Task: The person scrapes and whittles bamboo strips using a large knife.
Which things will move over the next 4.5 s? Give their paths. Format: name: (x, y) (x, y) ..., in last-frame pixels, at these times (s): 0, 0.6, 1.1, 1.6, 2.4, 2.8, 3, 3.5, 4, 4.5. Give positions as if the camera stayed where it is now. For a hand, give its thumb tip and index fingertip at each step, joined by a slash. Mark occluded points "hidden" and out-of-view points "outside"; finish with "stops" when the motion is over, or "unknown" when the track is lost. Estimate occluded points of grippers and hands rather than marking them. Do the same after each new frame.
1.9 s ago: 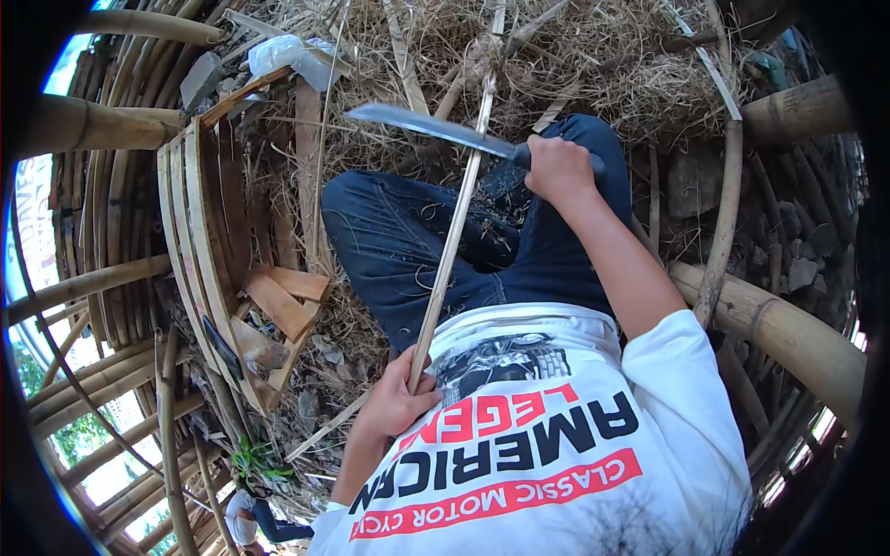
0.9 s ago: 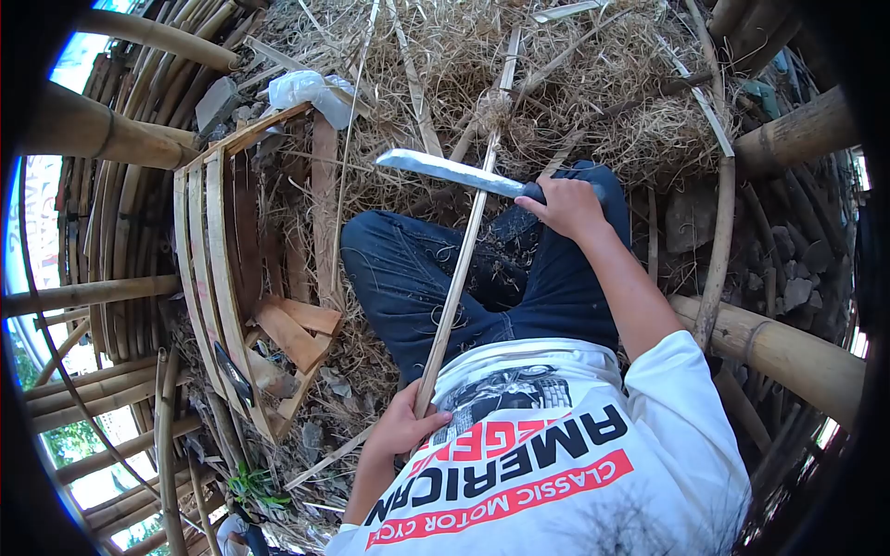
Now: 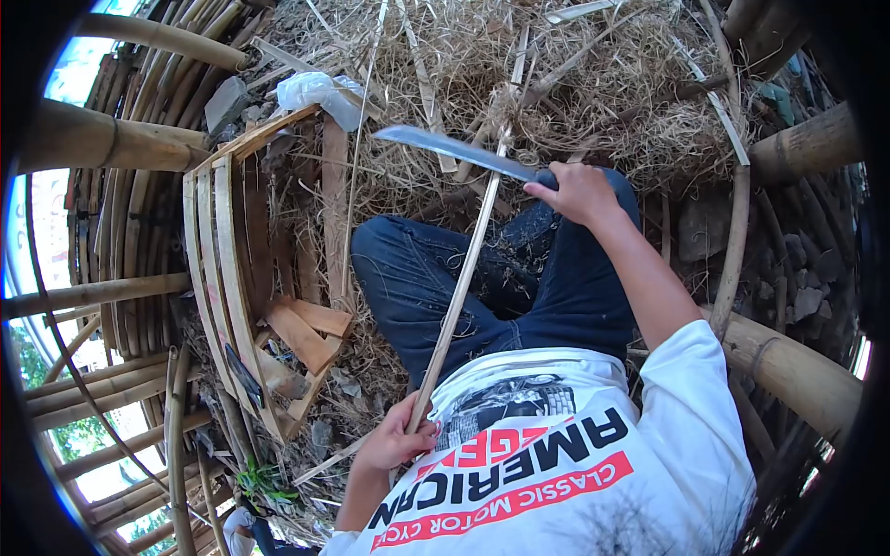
large knife with black handle: (491, 161) (487, 159) (500, 140) (478, 186) (477, 226) (451, 241) (455, 224) (500, 167) (516, 150) (509, 135)
long flat bamboo strip: (481, 227) (477, 222) (476, 216) (476, 220) (440, 200) (429, 224) (429, 222) (432, 221) (432, 213) (435, 186)
left hand: (437, 446)/(436, 412) (431, 438)/(435, 398) (438, 427)/(437, 392) (444, 417)/(430, 386) (406, 385)/(381, 381) (360, 420)/(355, 421) (338, 427)/(337, 429) (347, 429)/(337, 426) (346, 419)/(340, 427) (399, 408)/(400, 417)
right hand: (528, 186)/(561, 183) (525, 185)/(559, 184) (528, 169)/(562, 164) (513, 195)/(551, 179) (528, 267)/(547, 251) (512, 285)/(524, 266) (520, 275)/(532, 256) (546, 246)/(557, 238) stops

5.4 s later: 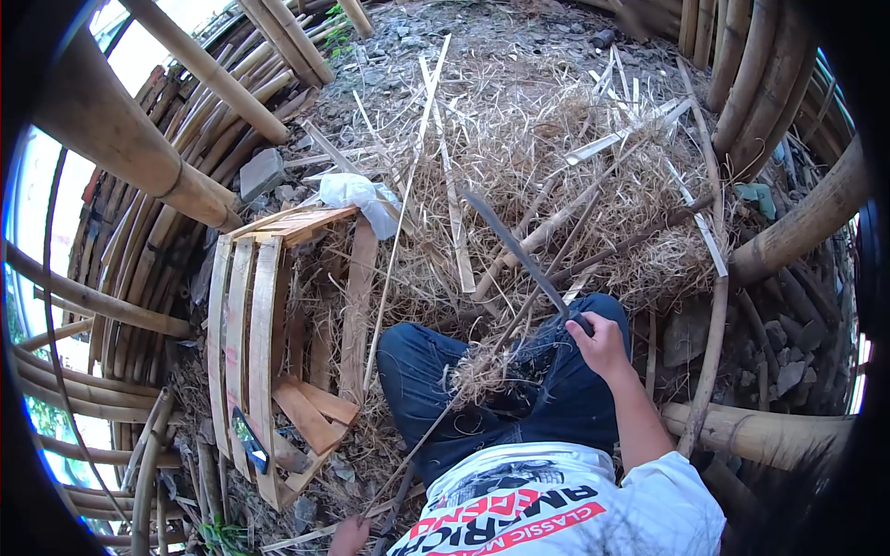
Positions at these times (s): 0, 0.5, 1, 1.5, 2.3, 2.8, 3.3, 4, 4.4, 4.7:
large knife with black handle: (535, 271) (552, 267) (595, 264) (514, 305) (507, 325) (511, 325) (497, 373) (580, 299) (589, 290) (579, 330)
long flat bamboo strip: (494, 350) (509, 346) (538, 305) (516, 310) (528, 363) (534, 367) (542, 368) (536, 381) (514, 343) (511, 340)
left hand: (369, 521)/(365, 515) (515, 360)/(491, 324) (553, 307)/(529, 328) (510, 337)/(511, 355) (511, 391)/(509, 394) (523, 402)/(518, 399) (532, 412)/(523, 407) (513, 430)/(505, 432) (501, 394)/(499, 410) (504, 379)/(501, 402)
right hand: (570, 322)/(577, 325) (582, 326)/(586, 329) (614, 329)/(614, 336) (571, 376)/(581, 357) (561, 391)/(584, 366) (556, 395)/(576, 380) (552, 412)/(578, 395) (613, 348)/(628, 354) (608, 350)/(613, 357) (582, 387)/(587, 381)

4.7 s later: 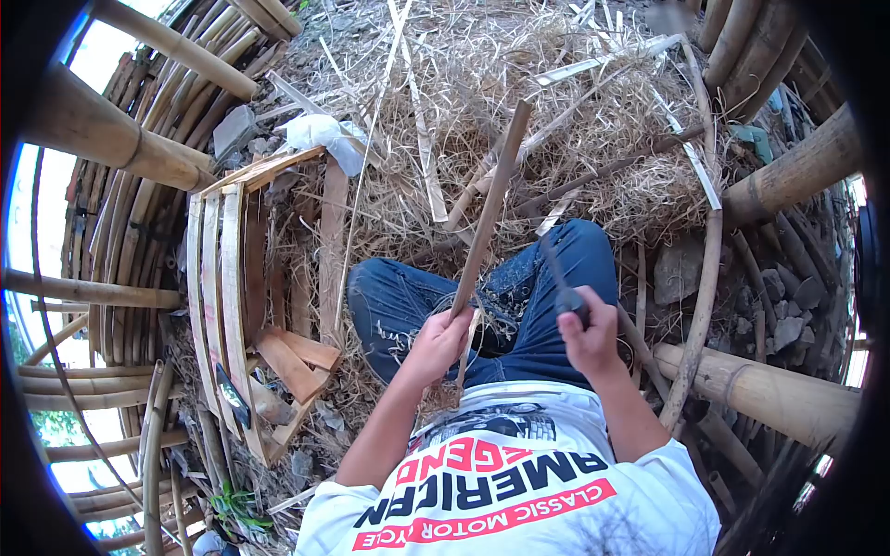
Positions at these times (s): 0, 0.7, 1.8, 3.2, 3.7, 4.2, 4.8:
large knife with black handle: (548, 250) (431, 317) (457, 259) (430, 290) (472, 230) (438, 281) (459, 245)
long flat bamboo strip: (474, 264) (493, 285) (486, 288) (485, 282) (478, 291) (471, 278) (475, 284)
left hand: (469, 308)/(468, 334) (490, 348)/(485, 354) (491, 367)/(486, 356) (484, 315)/(480, 309) (474, 314)/(468, 319) (465, 310)/(461, 308) (468, 313)/(461, 317)
right hand: (552, 315)/(562, 309) (497, 353)/(531, 327) (526, 300)/(561, 275) (501, 332)/(528, 309) (522, 285)/(557, 275) (491, 321)/(526, 303) (510, 292)/(548, 278)

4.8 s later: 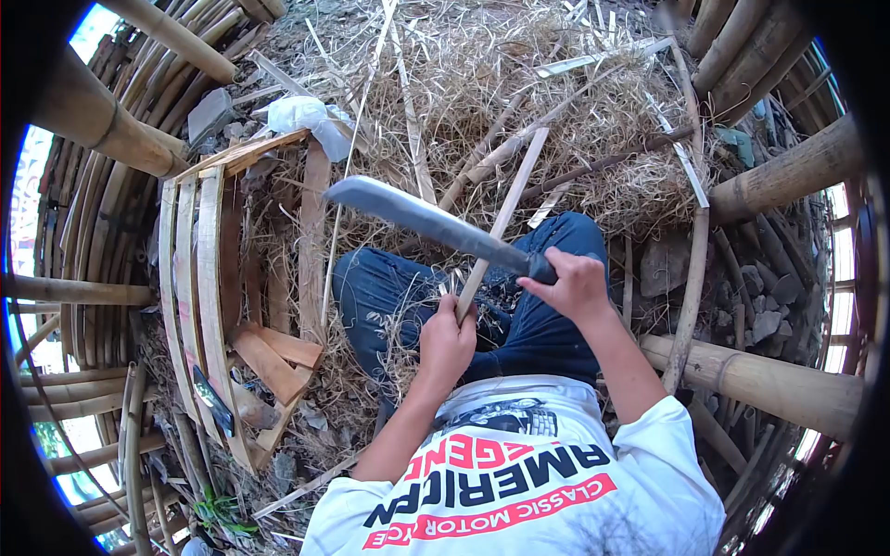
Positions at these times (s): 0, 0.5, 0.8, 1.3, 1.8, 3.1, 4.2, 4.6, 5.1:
large knife with black handle: (462, 235) (458, 233) (553, 134) (579, 186) (442, 259) (517, 171) (475, 245) (503, 234) (523, 215)
long flat bamboo strip: (477, 275) (475, 275) (494, 293) (487, 279) (503, 271) (506, 285) (503, 278) (511, 288) (511, 289)
left hand: (471, 306)/(462, 310) (471, 306)/(460, 308) (481, 325)/(470, 324) (484, 308)/(475, 322) (497, 317)/(487, 327) (493, 369)/(470, 363) (511, 349)/(484, 337) (513, 365)/(481, 353) (509, 368)/(478, 357)
right hand: (516, 284)/(553, 270) (520, 273)/(555, 257) (589, 198)/(607, 208) (593, 243)/(601, 260) (517, 328)/(543, 312) (559, 226)/(583, 218) (534, 338)/(543, 333) (566, 310)/(560, 301) (585, 292)/(572, 292)

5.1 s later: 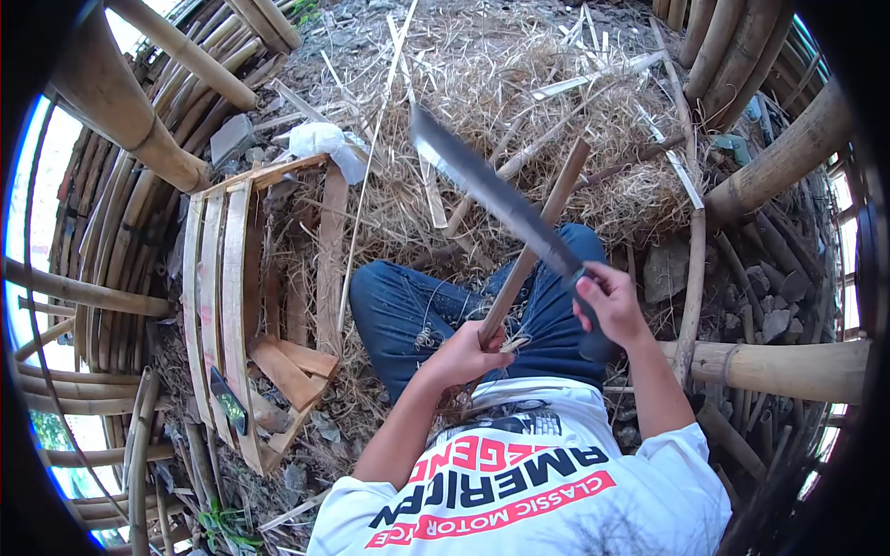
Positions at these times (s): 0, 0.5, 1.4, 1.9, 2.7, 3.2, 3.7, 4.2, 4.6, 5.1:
large knife with black handle: (517, 215) (555, 191) (490, 224) (480, 254) (450, 281) (444, 287) (438, 283) (439, 283) (546, 173) (566, 171)
long flat bamboo strip: (512, 285) (514, 289) (499, 287) (508, 288) (510, 281) (503, 279) (499, 276) (495, 278) (502, 312) (514, 290)
left hand: (512, 359)/(483, 349) (511, 364)/(484, 351) (505, 353)/(480, 343) (512, 351)/(487, 338) (512, 342)/(508, 327) (501, 337)/(497, 312) (503, 332)/(497, 307) (502, 330)/(493, 310) (511, 357)/(489, 350) (514, 343)/(495, 337)
right hand: (577, 281)/(567, 284) (590, 258)/(579, 275) (543, 281)/(535, 284) (528, 324)/(540, 298) (512, 331)/(522, 322) (523, 312)/(530, 305) (520, 302)/(527, 296) (522, 299)/(527, 292) (590, 226)/(597, 222) (588, 231)/(593, 231)

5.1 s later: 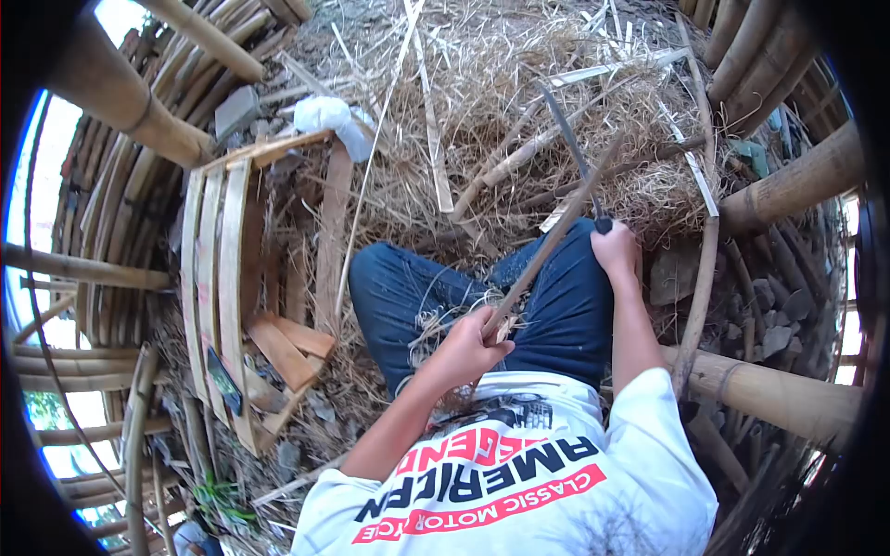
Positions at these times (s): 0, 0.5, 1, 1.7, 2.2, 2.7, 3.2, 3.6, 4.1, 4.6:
large knife with black handle: (581, 164) (584, 189) (463, 291) (458, 293) (460, 294) (465, 284) (529, 216) (649, 167) (646, 172) (464, 267)
long flat bamboo strip: (517, 289) (518, 258) (517, 265) (510, 275) (518, 273) (518, 272) (520, 285) (508, 257) (535, 264) (524, 259)
left hand: (513, 344)/(493, 336) (526, 326)/(500, 315) (522, 337)/(499, 327) (519, 343)/(497, 329) (522, 343)/(499, 329) (523, 344)/(500, 328) (520, 364)/(497, 348) (514, 336)/(491, 323) (533, 338)/(515, 325) (524, 327)/(514, 323)
right hand: (599, 229)/(603, 229) (587, 278)/(599, 285) (539, 315)/(548, 302) (542, 311)/(548, 297) (544, 310)/(552, 293) (551, 300)/(559, 285) (597, 260)/(607, 249) (667, 232)/(672, 233) (612, 255)/(614, 268) (537, 315)/(550, 306)

